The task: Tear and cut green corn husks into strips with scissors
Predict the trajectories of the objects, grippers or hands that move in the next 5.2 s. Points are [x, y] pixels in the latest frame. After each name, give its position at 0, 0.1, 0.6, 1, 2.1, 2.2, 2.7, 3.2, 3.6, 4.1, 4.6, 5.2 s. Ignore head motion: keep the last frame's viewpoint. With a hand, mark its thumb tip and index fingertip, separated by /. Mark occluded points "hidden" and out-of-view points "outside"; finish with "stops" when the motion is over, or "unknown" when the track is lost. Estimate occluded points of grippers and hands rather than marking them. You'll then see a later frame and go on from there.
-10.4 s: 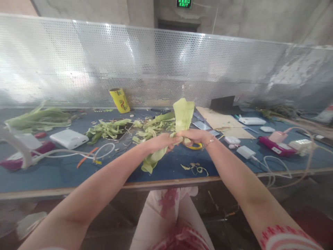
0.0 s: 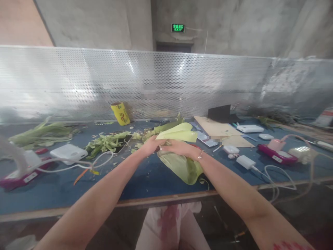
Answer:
broad green corn husk: [182, 167] [183, 165] [184, 168] [188, 171] [213, 159] [211, 156] [245, 151] [203, 152] [169, 149] [170, 146] [172, 150] [159, 144]
narrow ragged corn husk: [178, 133] [177, 133] [170, 131] [159, 126] [157, 119] [151, 126] [120, 118] [156, 120] stops
right hand: [160, 150]/[157, 143] [161, 151]/[159, 144] [161, 150]/[164, 156] [165, 159]/[165, 160] [178, 158]/[193, 153] [178, 150]/[191, 146] [208, 122]/[212, 134] [190, 134]/[188, 135] [173, 133]/[174, 133] [180, 132]/[181, 133] [178, 133]/[179, 136] [187, 154]/[188, 152]

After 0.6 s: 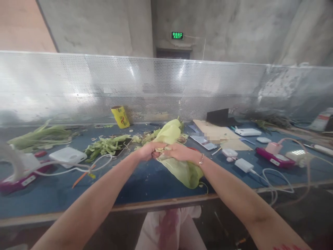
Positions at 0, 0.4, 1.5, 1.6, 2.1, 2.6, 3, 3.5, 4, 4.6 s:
broad green corn husk: [184, 171] [187, 173] [211, 161] [209, 158] [242, 153] [202, 155] [169, 152] [169, 149] [172, 153] [158, 147]
narrow ragged corn husk: [169, 133] [159, 128] [157, 122] [151, 128] [121, 121] [155, 123] stops
left hand: [166, 146]/[162, 150] [164, 151]/[156, 157] [174, 149]/[167, 165] [171, 150]/[164, 166] [148, 141]/[143, 151] [164, 128]/[166, 131] [167, 137]/[166, 138] [162, 135]/[161, 137] [169, 142]/[168, 140] [157, 136]/[156, 135]
right hand: [161, 153]/[163, 159] [164, 161]/[165, 163] [177, 160]/[192, 155] [177, 153]/[190, 149] [206, 125]/[210, 137] [189, 137]/[187, 137] [172, 136]/[173, 136] [179, 135]/[180, 136] [178, 136]/[178, 139] [186, 156]/[188, 154]

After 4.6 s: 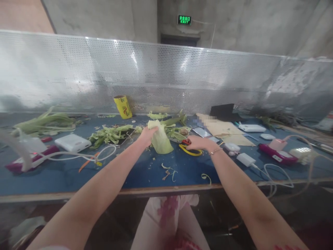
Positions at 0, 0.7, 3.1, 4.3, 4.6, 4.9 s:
green corn husk strip: hidden hidden [187, 145] [177, 151] stops
scissors with yellow and red handles: [189, 147] [189, 147] hidden [194, 129] [186, 128] [186, 132]
right hand: [188, 149]/[189, 147] [182, 135]/[182, 133] [185, 134]/[182, 130] [195, 133]/[197, 129] [185, 133]/[189, 127] [183, 136]/[188, 130]

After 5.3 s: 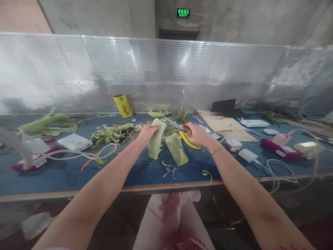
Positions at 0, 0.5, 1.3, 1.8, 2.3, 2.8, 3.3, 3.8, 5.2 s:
broad green corn husk: [156, 140] [154, 141] [154, 141] [154, 142] [155, 141] [154, 144] [155, 144] [157, 140] [148, 146]
green corn husk strip: [177, 149] [177, 149] [177, 149] [177, 149] [177, 149] [177, 149] [177, 149] [177, 149] [159, 132]
left hand: [162, 126]/[159, 129] [164, 127]/[161, 130] [165, 128]/[162, 130] [165, 128]/[164, 130] [164, 128]/[162, 130] [167, 132]/[166, 132] [167, 132]/[166, 132] [160, 127]/[159, 127] [150, 120]/[150, 123]
right hand: [182, 136]/[185, 131] [180, 138]/[185, 134] [181, 139]/[182, 133] [180, 138]/[181, 135] [180, 137]/[187, 139] [181, 140]/[182, 136] [179, 138]/[184, 139] [184, 130]/[192, 134] [182, 133]/[190, 130]

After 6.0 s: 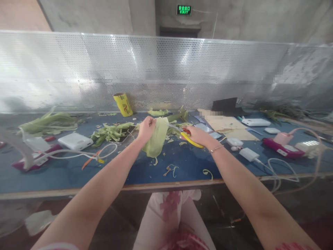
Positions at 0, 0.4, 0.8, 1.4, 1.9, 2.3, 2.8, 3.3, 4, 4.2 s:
left hand: [155, 121]/[154, 124] [157, 122]/[156, 124] [159, 123]/[159, 122] [157, 120]/[157, 124] [157, 120]/[156, 125] [159, 122]/[159, 127] stops
right hand: [181, 138]/[183, 133] [181, 137]/[183, 135] [181, 137]/[187, 138] [181, 138]/[192, 140] stops

